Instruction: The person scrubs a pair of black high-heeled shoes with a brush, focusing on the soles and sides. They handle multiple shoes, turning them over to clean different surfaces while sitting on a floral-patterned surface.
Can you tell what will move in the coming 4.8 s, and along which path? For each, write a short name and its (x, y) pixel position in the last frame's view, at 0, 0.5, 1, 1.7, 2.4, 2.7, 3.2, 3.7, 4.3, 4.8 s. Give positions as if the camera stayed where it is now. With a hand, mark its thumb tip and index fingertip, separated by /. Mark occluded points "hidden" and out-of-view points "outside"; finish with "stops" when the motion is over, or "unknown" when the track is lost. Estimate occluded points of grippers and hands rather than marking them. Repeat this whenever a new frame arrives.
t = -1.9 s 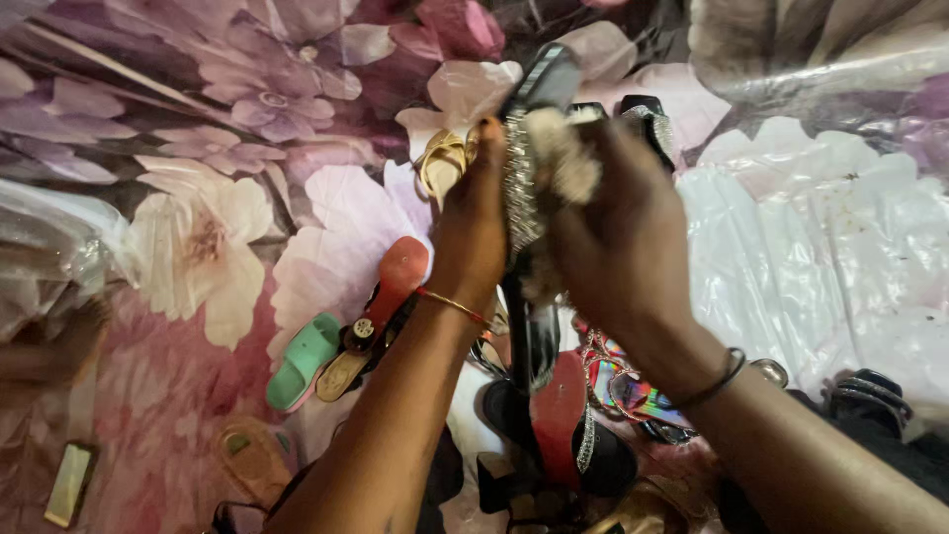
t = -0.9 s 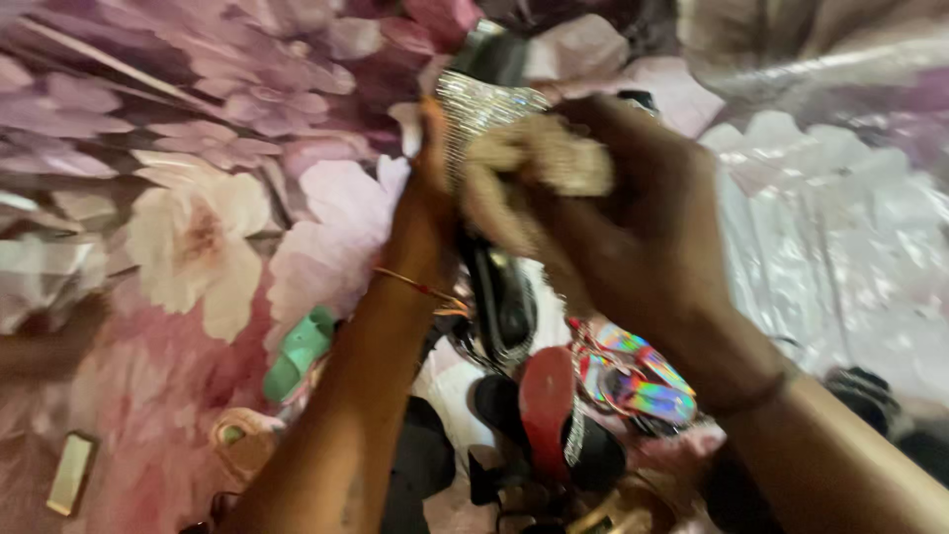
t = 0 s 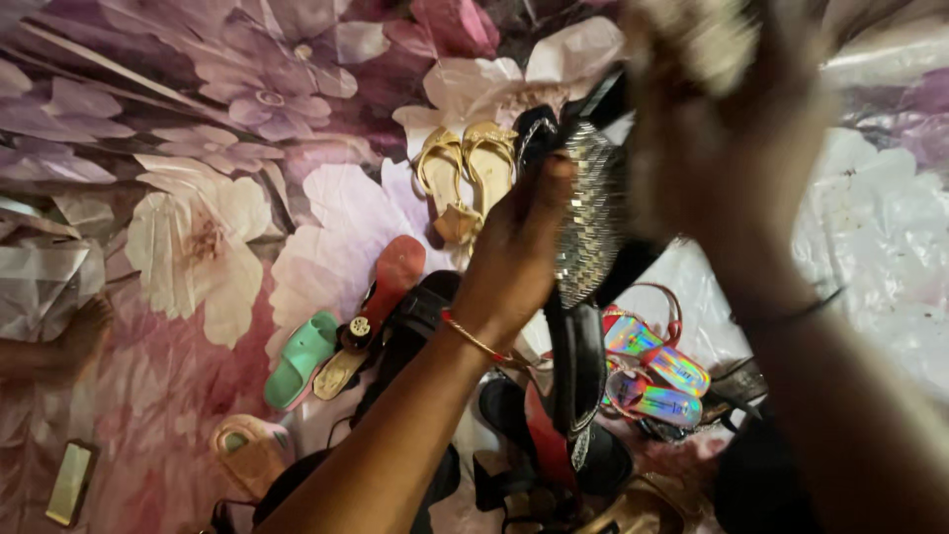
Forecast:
beige cleaning rag: (690, 44) (696, 53) (514, 175) (497, 206) (479, 236) (462, 309) (592, 148) (585, 143) (495, 178) (508, 170)
black heeled mule with wide rhinestone band: (589, 245) (585, 243) (475, 178) (479, 151) (477, 158) (440, 149) (548, 215) (547, 238) (526, 260) (522, 265)
left hand: (548, 177)/(562, 171) (553, 186)/(571, 174) (404, 135)/(487, 141) (411, 118)/(488, 132) (398, 112)/(503, 156) (326, 96)/(390, 88) (506, 143)/(536, 143) (516, 162)/(540, 154) (511, 168)/(537, 162) (487, 150)/(530, 147)
right hand: (675, 68)/outside (674, 49)/outside (516, 201)/(541, 143) (487, 249)/(506, 205) (480, 233)/(504, 204) (465, 329)/(464, 275) (565, 189)/(568, 163) (585, 189)/(599, 158) (515, 226)/(534, 172) (508, 186)/(535, 136)

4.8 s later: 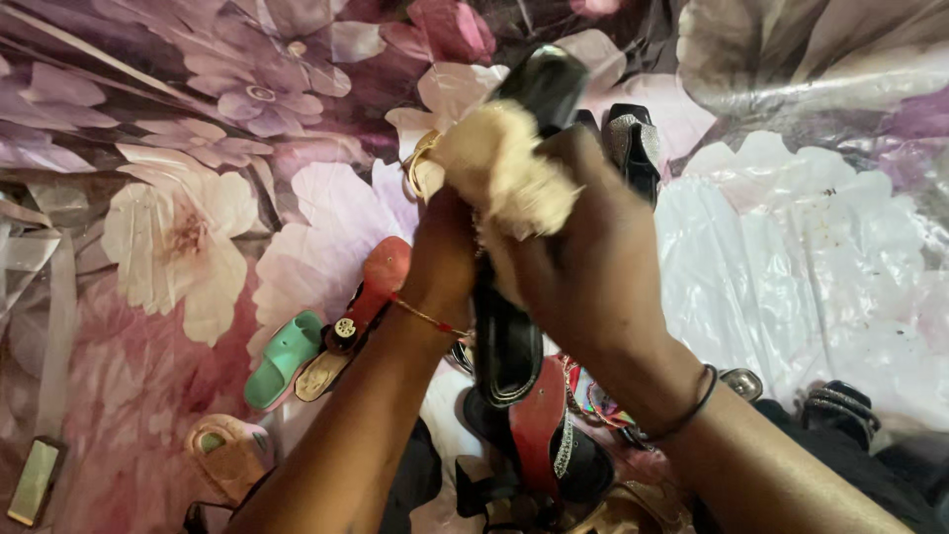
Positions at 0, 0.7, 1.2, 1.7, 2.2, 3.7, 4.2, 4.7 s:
beige cleaning rag: (501, 171) (838, 91) (658, 284) (655, 259) (675, 243) (584, 435) (747, 247) (666, 116)
black heeled mule with wide rhinestone band: (512, 267) (513, 204) (545, 231) (594, 217) (623, 167) (652, 139) stops
black heeled mule with wide rhinestone band: (633, 148) (633, 148) (633, 148) (832, 42) (841, 64) (714, 144) stops
black red-soled sandal with thin rhinestone straps: (543, 427) (543, 427) (543, 427) (543, 427) (543, 427) (548, 344) (519, 271) (597, 358)
left hand: (480, 150)/(523, 150) (471, 139)/(541, 159) (549, 217)/(561, 226) (597, 224)/(582, 202) (620, 192)/(609, 167) (533, 296)/(516, 225) (492, 192)/(544, 213) (556, 235)/(585, 251)
right hand: (501, 186)/(529, 137) outside/(888, 69) (657, 256)/(663, 252) (677, 226)/(684, 222) (687, 208)/(714, 204) (583, 379)/(568, 370) (781, 200)/(707, 117) (652, 138)/(674, 99)

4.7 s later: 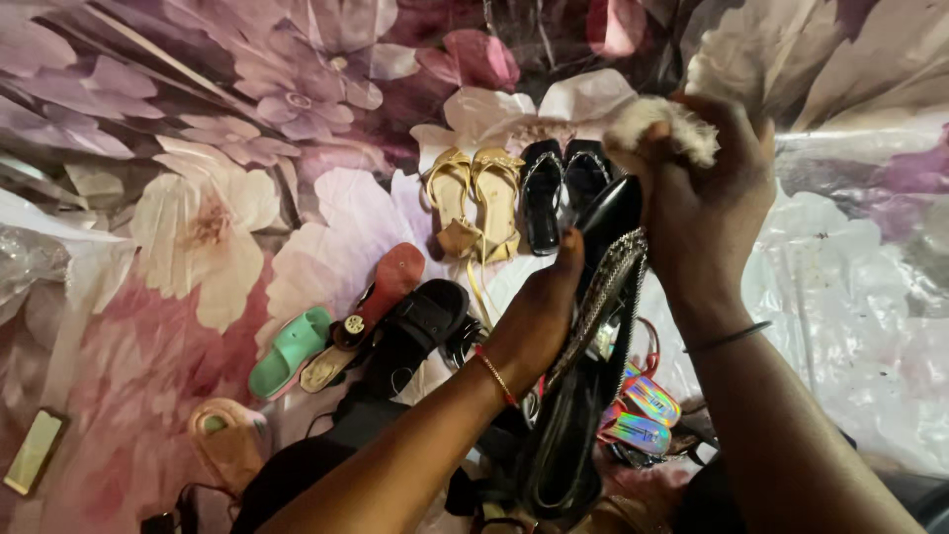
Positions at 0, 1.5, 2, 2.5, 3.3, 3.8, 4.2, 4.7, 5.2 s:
beige cleaning rag: (660, 133) (570, 193) (560, 225) (495, 269) (596, 189) (568, 178) (624, 151) (707, 159) (638, 168)
black red-soled sandal with thin rhinestone straps: (589, 349) (520, 257) (524, 235) (466, 227) (485, 258) (501, 319) (543, 306) (561, 325) (541, 296)
left hand: (558, 234)/(584, 253) (476, 181)/(536, 195) (501, 179)/(550, 202) (428, 166)/(495, 186) (463, 176)/(529, 209) (503, 209)/(544, 218) (538, 215)/(585, 248) (542, 215)/(565, 235) (520, 202)/(575, 226)
right hand: (647, 152)/(667, 120) (583, 188)/(594, 168) (575, 241)/(591, 184) (499, 291)/(509, 249) (569, 208)/(579, 185) (578, 226)/(595, 176) (645, 155)/(658, 114) (724, 147)/(729, 108) (653, 175)/(661, 124)

